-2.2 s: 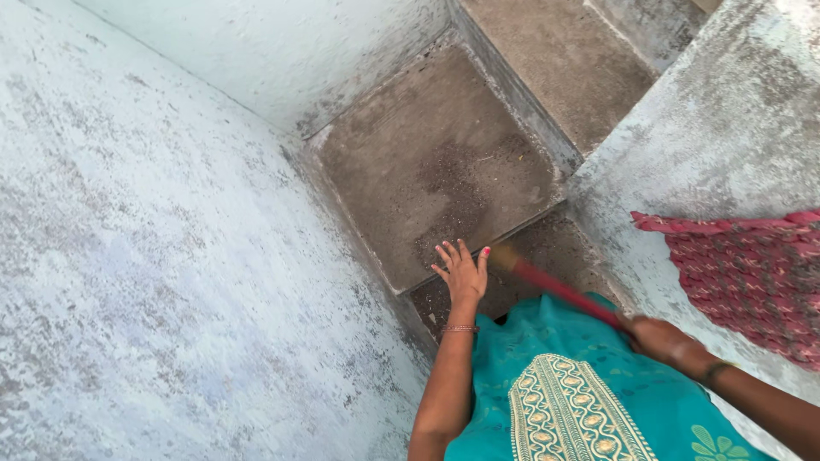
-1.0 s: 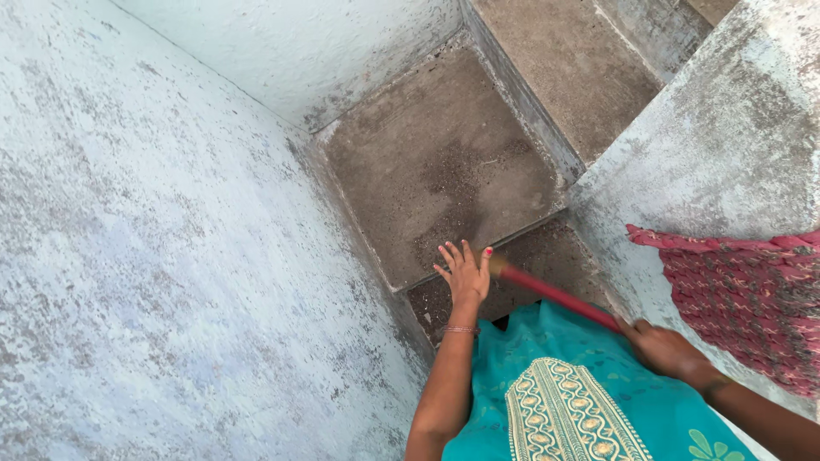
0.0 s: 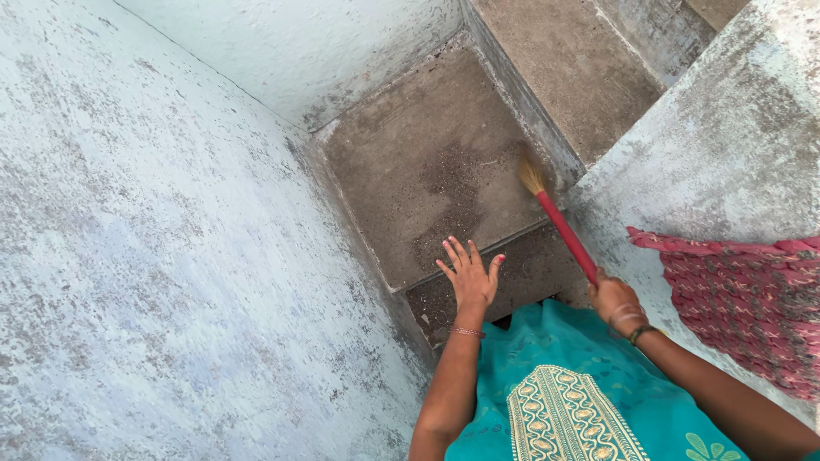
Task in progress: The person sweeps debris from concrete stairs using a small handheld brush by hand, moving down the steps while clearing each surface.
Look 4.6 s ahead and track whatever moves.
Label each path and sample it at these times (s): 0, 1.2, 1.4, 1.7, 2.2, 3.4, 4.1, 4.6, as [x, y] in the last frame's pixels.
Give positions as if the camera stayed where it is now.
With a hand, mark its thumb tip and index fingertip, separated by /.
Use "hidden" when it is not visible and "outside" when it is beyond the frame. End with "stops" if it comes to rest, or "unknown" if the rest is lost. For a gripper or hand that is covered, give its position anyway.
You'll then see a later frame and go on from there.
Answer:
small grass broom with red handle: [560, 223] [569, 204] [536, 232] [573, 209] [543, 153] [493, 168] [454, 122] [469, 63]
left hand: [501, 256]/[467, 240] [496, 253]/[464, 241] [497, 253]/[465, 240] [497, 254]/[465, 240] [494, 255]/[464, 244] [461, 251]/[435, 249] [432, 255]/[406, 256] [442, 255]/[419, 257]
right hand: [588, 284]/[598, 269] [601, 271]/[610, 251] [586, 285]/[587, 268] [593, 270]/[604, 250] [582, 212]/[587, 195] [560, 210]/[553, 188] [524, 145]/[508, 128] [497, 100]/[502, 90]

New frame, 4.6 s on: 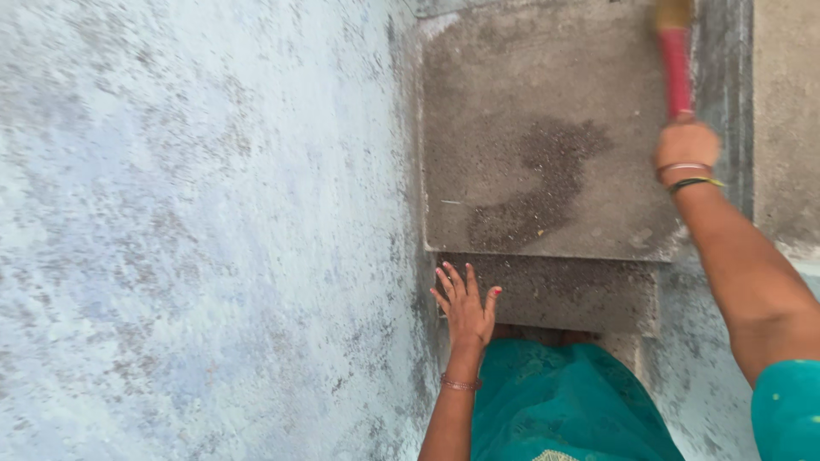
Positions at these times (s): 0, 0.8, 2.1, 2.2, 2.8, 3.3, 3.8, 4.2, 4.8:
small grass broom with red handle: [675, 61] [543, 97] [551, 221] [588, 194] [560, 230] [594, 229] [662, 242] [636, 271] [625, 310]
left hand: [497, 288]/[466, 266] [495, 290]/[463, 270] [488, 296]/[458, 275] [487, 295]/[456, 274] [485, 297]/[454, 273] [486, 302]/[458, 274] [487, 305]/[460, 273] [484, 301]/[459, 269] [479, 302]/[457, 268]
right hand: [672, 132]/[687, 123] [632, 160]/[619, 136] [650, 291]/[634, 260] [671, 290]/[671, 255] [635, 304]/[633, 274] [619, 298]/[630, 283] [668, 306]/[667, 320] [653, 382]/[669, 355] [661, 434]/[668, 398]

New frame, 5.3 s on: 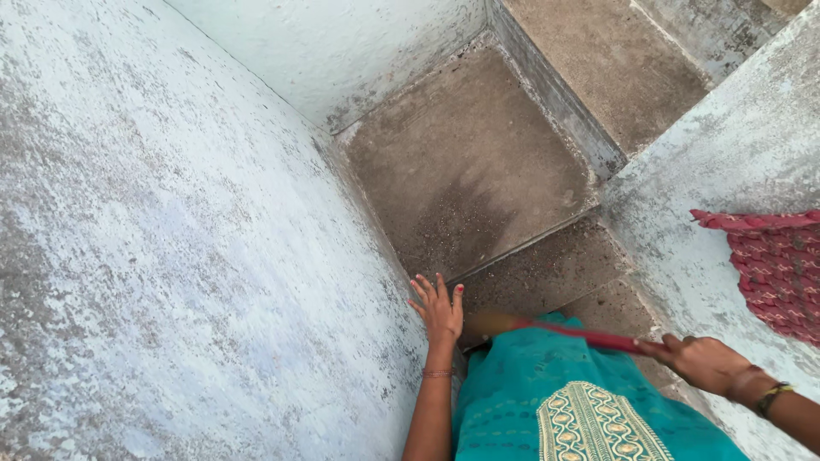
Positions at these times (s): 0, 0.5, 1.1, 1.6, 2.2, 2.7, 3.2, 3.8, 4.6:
small grass broom with red handle: [564, 333] [475, 198] [496, 67] [406, 133] [377, 142] [408, 177] [413, 108] [459, 109] [494, 82]
left hand: [461, 286]/[436, 274] [457, 282]/[431, 276] [456, 289]/[430, 290] [461, 281]/[437, 286] [460, 283]/[441, 290] [459, 285]/[440, 293] stops
right hand: [676, 357]/[635, 335] [541, 234]/[536, 210] [507, 100]/[515, 97] [455, 159]/[455, 147] [429, 150]/[427, 138] [462, 158]/[462, 158] [455, 120]/[462, 115] [526, 133]/[532, 117] [531, 127]/[546, 120]

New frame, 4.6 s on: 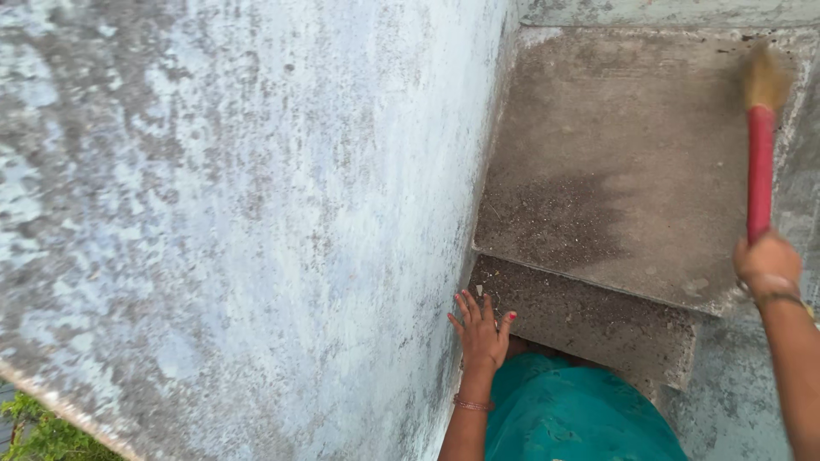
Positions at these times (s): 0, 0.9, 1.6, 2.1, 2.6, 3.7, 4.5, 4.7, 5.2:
small grass broom with red handle: [761, 151] [652, 109] [619, 185] [552, 225] [600, 175] [576, 234] [595, 252] [618, 330] [504, 317]
left hand: [513, 312]/[484, 295] [513, 316]/[486, 299] [508, 320]/[480, 306] [507, 323]/[477, 305] [483, 352]/[454, 335] [489, 364]/[458, 346] [493, 359]/[462, 335] [484, 352]/[455, 325] [479, 348]/[456, 314]
right hand: [737, 232]/[759, 240] [638, 174]/[651, 171] [717, 245]/[716, 210] [633, 276]/[613, 252] [676, 224]/[675, 206] [652, 266]/[650, 256] [679, 290]/[668, 269] [729, 347]/[707, 314] [528, 384]/[540, 386]

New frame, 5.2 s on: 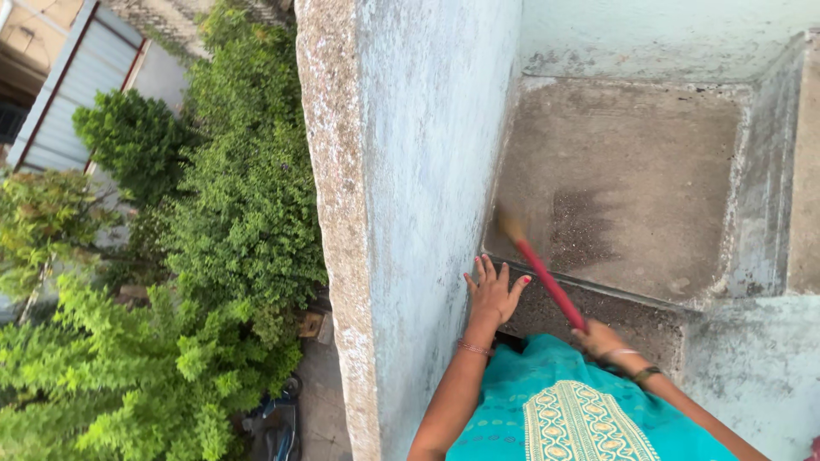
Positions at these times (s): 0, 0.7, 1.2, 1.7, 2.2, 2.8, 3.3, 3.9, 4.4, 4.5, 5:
small grass broom with red handle: [541, 273] [537, 297] [530, 313] [617, 334] [592, 290] [556, 252] [540, 228] [557, 207] [571, 196] [586, 203] [582, 145]
left hand: [527, 278]/[502, 262] [506, 272]/[492, 260] [506, 269]/[495, 257] [512, 270]/[495, 259] [511, 271]/[495, 260] [521, 277]/[503, 263] [514, 250]/[498, 241] [516, 224]/[504, 216] [512, 212]/[501, 207] [512, 208]/[502, 206] [511, 205]/[504, 207]
right hand: [568, 328]/[578, 333] [572, 366]/[580, 362] [584, 400]/[589, 381] [644, 423]/[654, 403] [612, 362]/[614, 346] [565, 307]/[565, 299] [550, 279]/[557, 268] [548, 251]/[555, 248] [569, 231]/[569, 228] [564, 240]/[575, 236] [570, 175]/[569, 179]

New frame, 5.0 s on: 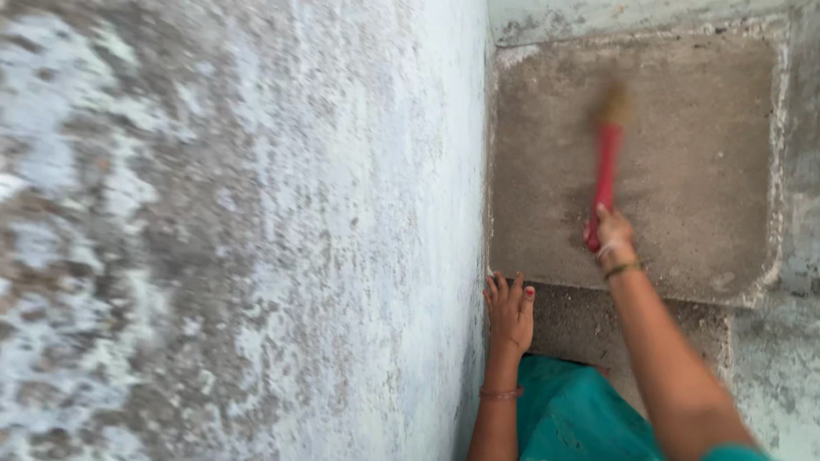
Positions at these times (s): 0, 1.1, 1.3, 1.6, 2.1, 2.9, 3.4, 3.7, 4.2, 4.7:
small grass broom with red handle: [606, 164] [680, 113] [650, 107] [580, 155] [682, 127] [557, 191] [679, 265] [532, 237] [621, 297] [614, 315]
left hand: [532, 288]/[519, 273] [528, 291]/[516, 275] [534, 294]/[519, 276] [523, 296]/[512, 278] [527, 303]/[515, 284] [507, 309]/[497, 288] [522, 314]/[511, 291] [521, 312]/[510, 287] [531, 313]/[522, 288] [523, 318]/[515, 290]
right hand: [594, 206]/[592, 208] [673, 153]/[672, 155] [627, 172]/[624, 187] [613, 212]/[618, 200] [666, 191]/[673, 185] [567, 258]/[578, 242] [625, 315]/[612, 314] [548, 309]/[559, 294] [587, 383]/[602, 371] [603, 389]/[613, 374]

